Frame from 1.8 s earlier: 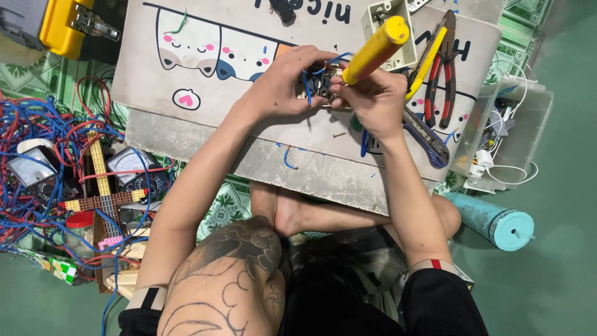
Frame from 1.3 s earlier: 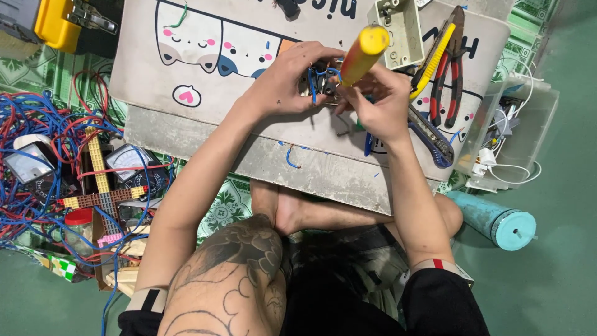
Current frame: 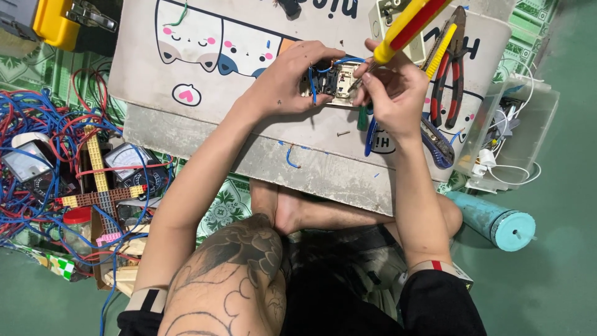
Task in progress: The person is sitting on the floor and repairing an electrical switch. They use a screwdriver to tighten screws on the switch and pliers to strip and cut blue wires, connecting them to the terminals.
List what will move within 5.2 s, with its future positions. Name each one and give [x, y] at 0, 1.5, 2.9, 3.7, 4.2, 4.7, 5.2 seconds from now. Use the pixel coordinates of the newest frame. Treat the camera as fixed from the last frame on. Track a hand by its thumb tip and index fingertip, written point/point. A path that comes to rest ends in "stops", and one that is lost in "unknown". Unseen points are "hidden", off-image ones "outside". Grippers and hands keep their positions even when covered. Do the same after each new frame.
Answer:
yellow and red screwdriver: [399, 35] [367, 25] [369, 22] [467, 31] [483, 37] [395, 42] [399, 56]
white switch plate with blue wires: [334, 84] [337, 95] [335, 103] [338, 87] [335, 88] [329, 89] [329, 90]
left hand: [336, 95]/[344, 58] [337, 101]/[331, 92] [332, 108]/[332, 102] [338, 82]/[328, 79] [330, 72]/[320, 72] [328, 72]/[328, 68] [327, 73]/[330, 64]
right hand: [364, 72]/[361, 48] [374, 73]/[369, 53] [374, 71]/[371, 49] [412, 53]/[414, 40] [411, 61]/[416, 45] [352, 72]/[351, 68] [344, 79]/[349, 67]

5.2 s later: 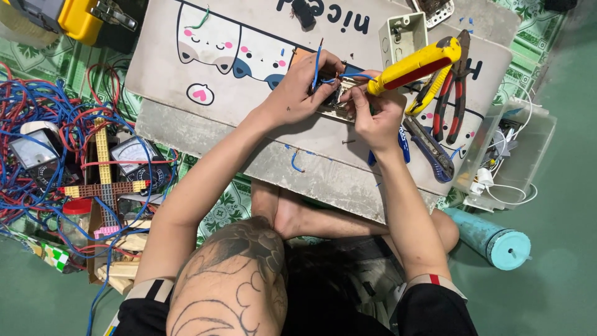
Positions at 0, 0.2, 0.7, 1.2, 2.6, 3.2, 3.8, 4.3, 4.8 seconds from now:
yellow and red screwdriver: [406, 70] [405, 70] [399, 76] [352, 110] [368, 62] [380, 43] [379, 40] [389, 39] [386, 36]
left hand: [337, 81]/[340, 73] [337, 81]/[340, 75] [339, 81]/[341, 75] [332, 83]/[339, 77] [328, 84]/[341, 79] [329, 107]/[342, 82] [332, 108]/[356, 67] [326, 114]/[360, 67] [333, 118]/[353, 67]
right hand: [352, 88]/[358, 77] [352, 88]/[357, 77] [351, 88]/[351, 77] [334, 107]/[343, 84] [336, 102]/[336, 88] [376, 84]/[373, 93] [378, 77]/[374, 83] [383, 74]/[375, 76] [381, 71]/[374, 75]

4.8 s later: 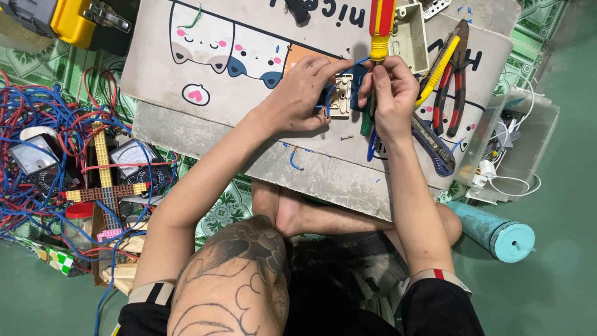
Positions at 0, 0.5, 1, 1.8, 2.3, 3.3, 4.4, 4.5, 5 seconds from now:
yellow and red screwdriver: [381, 30] [393, 34] [382, 74] [369, 82] [346, 78] [352, 92] [356, 85] [355, 83] [367, 86]
white switch plate with blue wires: [338, 95] [334, 96] [326, 94] [320, 99] stops
left hand: [330, 115]/[349, 62] [321, 108]/[344, 49] [323, 105]/[338, 41] [315, 114]/[341, 53] stops
right hand: [377, 66]/[370, 70] [370, 75]/[373, 77] [338, 95]/[337, 93] [332, 100]/[329, 96] [323, 102]/[329, 99] [320, 106]/[323, 98] [329, 101]/[335, 82] [330, 101]/[334, 82] [336, 100]/[343, 80]

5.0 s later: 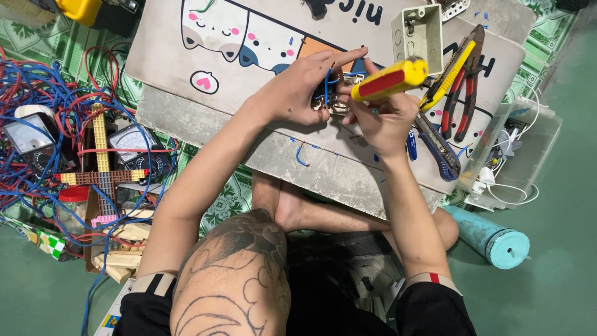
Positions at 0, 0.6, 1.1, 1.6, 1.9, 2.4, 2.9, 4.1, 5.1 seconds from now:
yellow and red screwdriver: [382, 83] [359, 75] [380, 76] [360, 75] [366, 84] [380, 79] [345, 79] [384, 94] [335, 126]
white switch plate with blue wires: [332, 94] [328, 95] [330, 93] [328, 94] [329, 94] [333, 93] [327, 99] [344, 97] [344, 88]
left hand: [324, 108]/[361, 51] [327, 107]/[359, 61] [326, 107]/[362, 51] [330, 108]/[358, 65] [331, 107]/[362, 55] [333, 105]/[365, 53] [332, 104]/[356, 81] [335, 106]/[368, 63] [338, 108]/[356, 36]
right hand: [349, 95]/[358, 76] [338, 95]/[342, 88] [344, 97]/[340, 78] [337, 97]/[338, 79] [339, 94]/[340, 87] [342, 93]/[353, 75] [338, 97]/[345, 87] [347, 94]/[361, 78] [350, 112]/[343, 107]

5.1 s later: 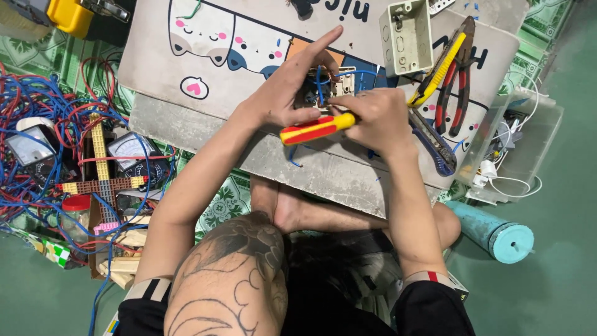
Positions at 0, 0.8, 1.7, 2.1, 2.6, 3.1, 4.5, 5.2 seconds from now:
yellow and red screwdriver: [326, 126] [315, 118] [310, 111] [326, 79] [391, 50] [470, 32] [368, 41] [322, 65]
white switch plate with blue wires: [329, 88] [319, 88] [320, 87] [322, 101] [325, 93] [323, 81] [298, 71] [288, 66]
left hand: [325, 108]/[338, 35] [301, 63]/[320, 10] [297, 56]/[331, 30] [302, 63]/[330, 33] [303, 115]/[319, 59] [311, 84]/[324, 87] [294, 94]/[293, 54] [279, 86]/[273, 42]
right hand: [340, 111]/[333, 107] [348, 109]/[330, 103] [323, 120]/[327, 105] [330, 101]/[332, 84] [384, 75]/[393, 60] [434, 63]/[442, 50] [361, 73]/[372, 48] [361, 101]/[373, 92]

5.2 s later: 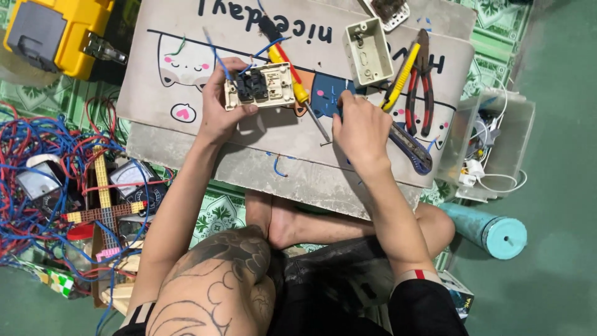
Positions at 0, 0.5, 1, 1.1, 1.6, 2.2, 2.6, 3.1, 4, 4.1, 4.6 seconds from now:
small green screwdriver: hidden [327, 114] [303, 122] [303, 122] [305, 126] [304, 125] [304, 127] [301, 129] [306, 129] stops
left hand: [254, 104]/[246, 68] [260, 101]/[246, 67] [260, 98]/[250, 71] [261, 98]/[251, 71] [256, 99]/[256, 80] [256, 107]/[258, 94] [255, 102]/[256, 100] [258, 99]/[255, 106] stops
right hand: [335, 113]/[345, 104] [330, 99]/[318, 100] [294, 122]/[289, 113] [294, 123]/[289, 115] [293, 124]/[286, 112] [291, 119]/[289, 111] [291, 118]/[289, 109] [287, 121]/[286, 116] [291, 118]/[288, 125] [288, 118]/[288, 117] [296, 119]/[296, 107]

